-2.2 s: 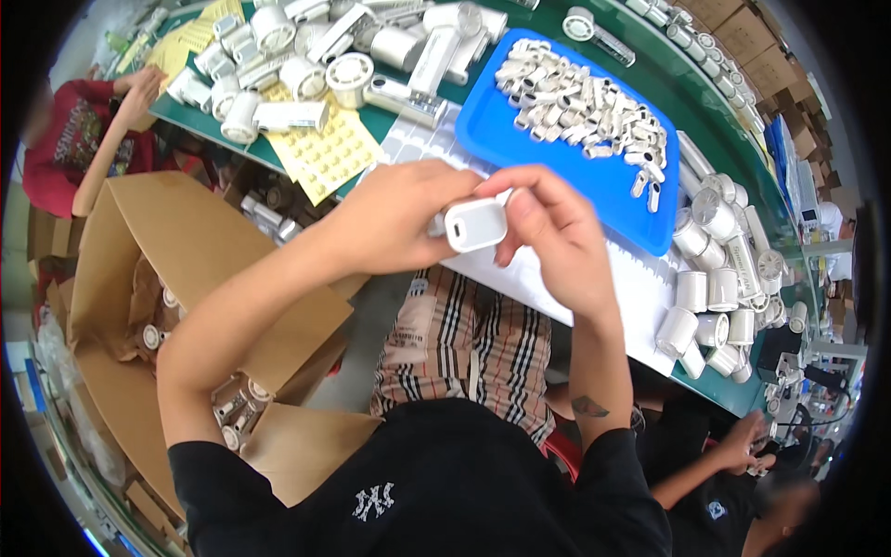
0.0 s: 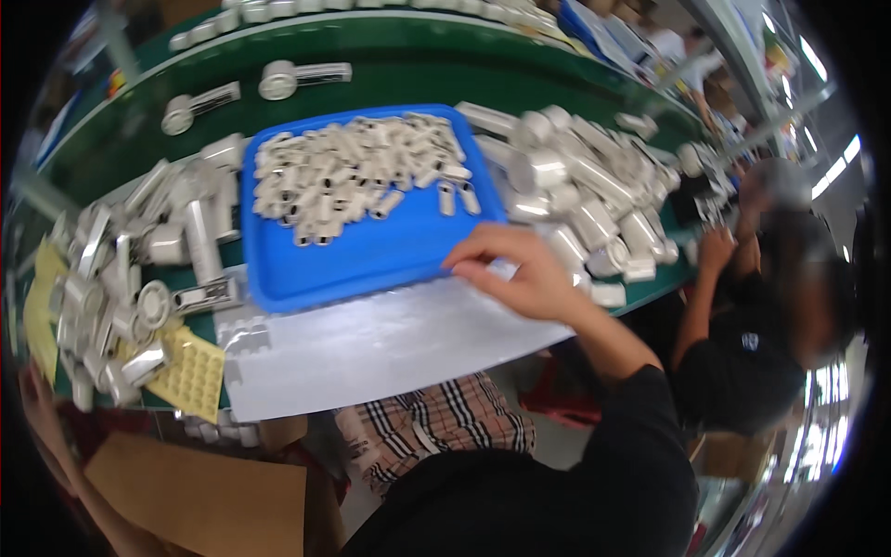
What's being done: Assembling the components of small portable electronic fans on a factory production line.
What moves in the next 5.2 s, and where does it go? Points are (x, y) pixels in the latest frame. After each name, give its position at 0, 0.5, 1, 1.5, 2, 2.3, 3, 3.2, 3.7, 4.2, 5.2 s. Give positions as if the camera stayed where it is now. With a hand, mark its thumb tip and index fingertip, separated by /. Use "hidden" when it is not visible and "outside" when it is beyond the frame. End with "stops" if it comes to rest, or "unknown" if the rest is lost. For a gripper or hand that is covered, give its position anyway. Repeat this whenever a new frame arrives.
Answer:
white handheld fan: (198, 107) (198, 107) (172, 128) (277, 82) (252, 92) (265, 65) (675, 268) (706, 226) (671, 173) (685, 171) (325, 351)
white handheld fan: (301, 78) (301, 78) (301, 78) (301, 78) (244, 110) (263, 92) (621, 212) (667, 184) (639, 157) (637, 170) hidden
right hand: (456, 271)/(448, 263) (263, 101)/(265, 77) (195, 140)/(199, 116) (302, 100)/(306, 72) (282, 108)/(284, 81) (303, 81)/(300, 52) (652, 267)/(663, 240) (667, 239)/(680, 228) (645, 195)/(655, 194) (660, 192)/(670, 192) (384, 206)/(367, 189)

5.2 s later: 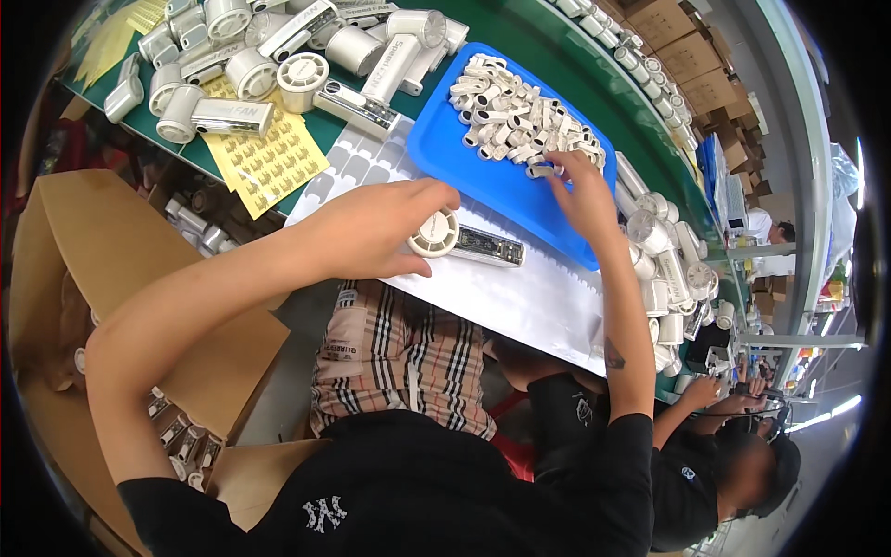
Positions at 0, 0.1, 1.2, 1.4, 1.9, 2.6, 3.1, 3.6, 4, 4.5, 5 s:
white handheld fan: (461, 238) (458, 242) (451, 237) (453, 239) (453, 243) (451, 241) (460, 230) (477, 227) (486, 223) (484, 214) (493, 258)
small white cover plate with dark round window: (543, 171) (542, 173) (512, 233) (516, 236) (480, 245) (479, 251) (478, 232) (494, 233) (501, 228) (496, 217) hidden
left hand: (420, 268)/(450, 204) (422, 270)/(452, 205) (409, 260)/(445, 205) (412, 261)/(449, 206) (412, 263)/(452, 209) (421, 260)/(453, 204) (454, 259)/(481, 218) (469, 249)/(487, 222) (479, 238)/(498, 212) (478, 230)/(491, 200) (476, 272)/(484, 241)
right hand: (550, 178)/(548, 157) (547, 180)/(545, 157) (506, 251)/(514, 217) (504, 251)/(507, 222) (490, 260)/(486, 233) (489, 263)/(487, 247) (489, 247)/(485, 226) (509, 247)/(505, 229) (512, 243)/(511, 226) (512, 227)/(506, 215) (492, 279)/(497, 232)

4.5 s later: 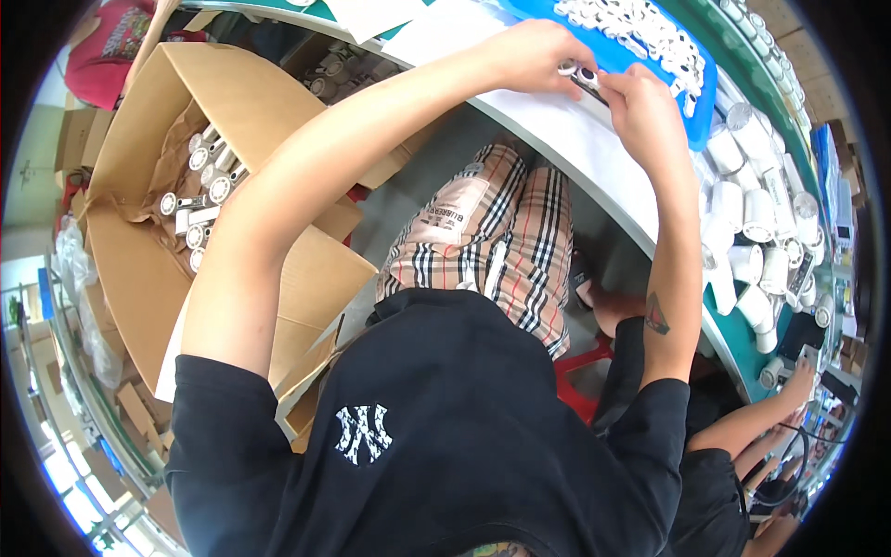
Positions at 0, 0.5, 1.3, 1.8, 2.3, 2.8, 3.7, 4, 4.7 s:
white handheld fan: (581, 77) (589, 116) (597, 111) (588, 92) (595, 96) (598, 96) (601, 106) stops
small white cover plate with dark round window: (592, 79) hidden hidden (609, 104) (615, 110) (617, 111) (618, 119) stops
left hand: (575, 93)/(588, 69) (572, 128)/(579, 94) (578, 122)/(591, 88) (587, 103)/(597, 67) (574, 108)/(576, 56) (581, 105)/(588, 61) (581, 117)/(587, 69) stops
right hand: (607, 89)/(602, 80) (588, 141)/(594, 94) (585, 133)/(593, 100) (616, 116)/(610, 99) (626, 123)/(622, 110) (630, 124)/(626, 110) (636, 132)/(632, 121) stops

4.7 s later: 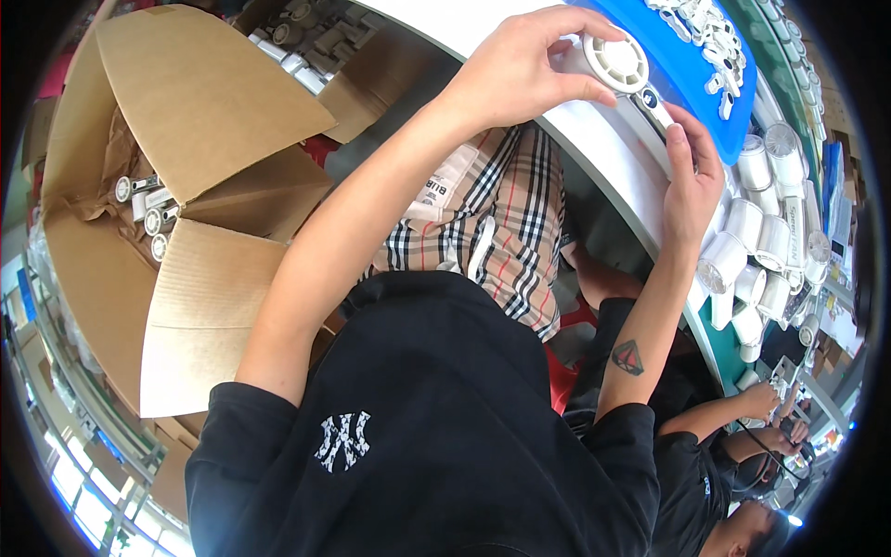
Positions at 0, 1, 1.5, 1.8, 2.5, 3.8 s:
white handheld fan: (636, 85) (637, 110) (633, 111) (630, 116) (610, 106) (711, 144)
small white cover plate with dark round window: (656, 107) (657, 129) (655, 130) (652, 133) (628, 119) hidden
left hand: (609, 97)/(620, 39) (605, 110)/(621, 49) (610, 139)/(623, 58) (605, 136)/(622, 57) (581, 121)/(594, 40) (712, 178)/(740, 143)
right hand: (669, 125)/(665, 110) outside outside outside outside (761, 201)/(787, 170)

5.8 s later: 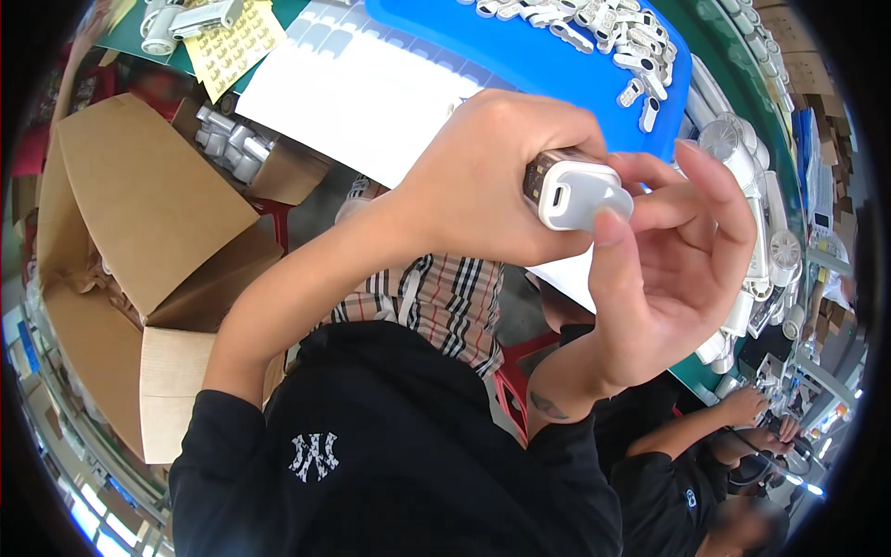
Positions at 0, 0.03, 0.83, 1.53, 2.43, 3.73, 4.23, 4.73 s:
white handheld fan: (568, 191) (568, 190) (548, 191) hidden hidden hidden hidden hidden
white handheld fan: (728, 150) (728, 150) (728, 150) (728, 150) (728, 150) (812, 141) (578, 216) (466, 106)
small white cover plate with dark round window: hidden hidden hidden hidden (582, 25) (572, 121) (653, 223) (515, 118)
small grey sticker: (592, 201) (592, 200) (564, 200) hidden hidden hidden hidden hidden
left hand: (573, 228)/(586, 173) (573, 228)/(585, 173) (549, 219)/(572, 180) unknown
right hand: (594, 212)/(695, 132) (593, 211)/(694, 132) (598, 182)/(580, 141) (544, 179)/(543, 155) (552, 63)/(556, 45) (557, 135)/(578, 90) (623, 246)/(664, 200) (528, 147)/(524, 114)

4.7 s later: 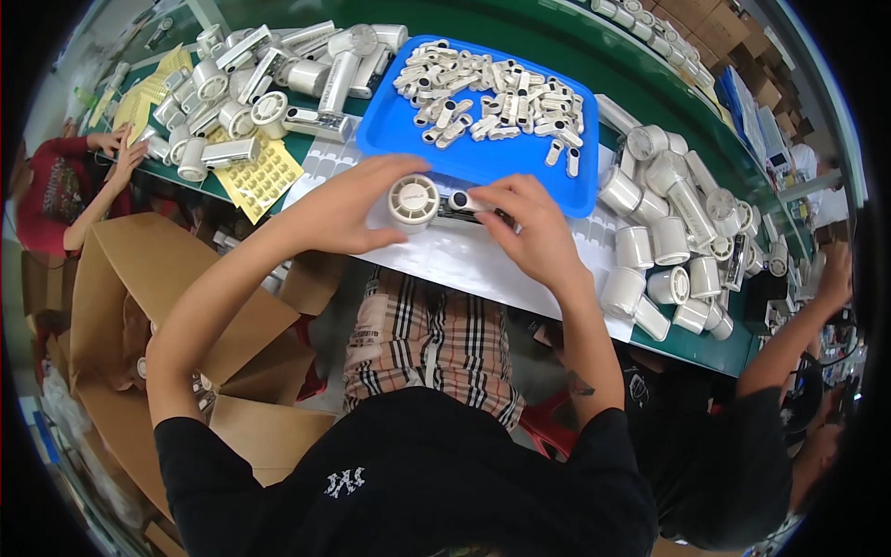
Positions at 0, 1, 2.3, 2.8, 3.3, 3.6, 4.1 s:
white handheld fan: (437, 203) (440, 206) (460, 216) (296, 47) (291, 54) (302, 42) (469, 244)
left hand: (400, 236)/(424, 169) (440, 223)/(451, 192) (436, 226)/(447, 189) (218, 29)/outside (289, 17)/outside (334, 47)/(342, 39) (462, 263)/(483, 230)
right hand: (485, 219)/(476, 198) (472, 215)/(464, 201) (481, 227)/(484, 187) (343, 186)/(343, 179) (339, 192)/(340, 175) (335, 210)/(336, 198) (502, 242)/(545, 169)

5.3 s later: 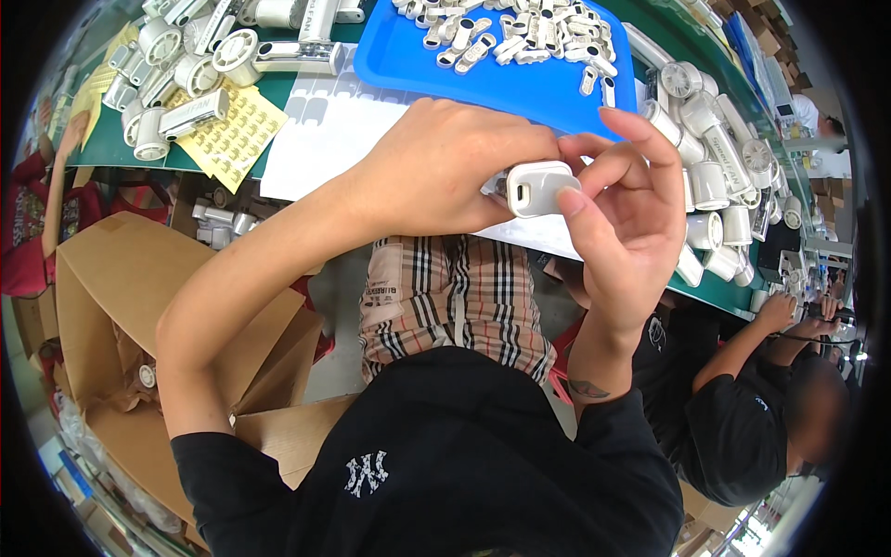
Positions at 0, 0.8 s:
small grey sticker: (551, 192) (530, 190)
right hand: (560, 198)/(607, 105) (554, 191)/(579, 132)

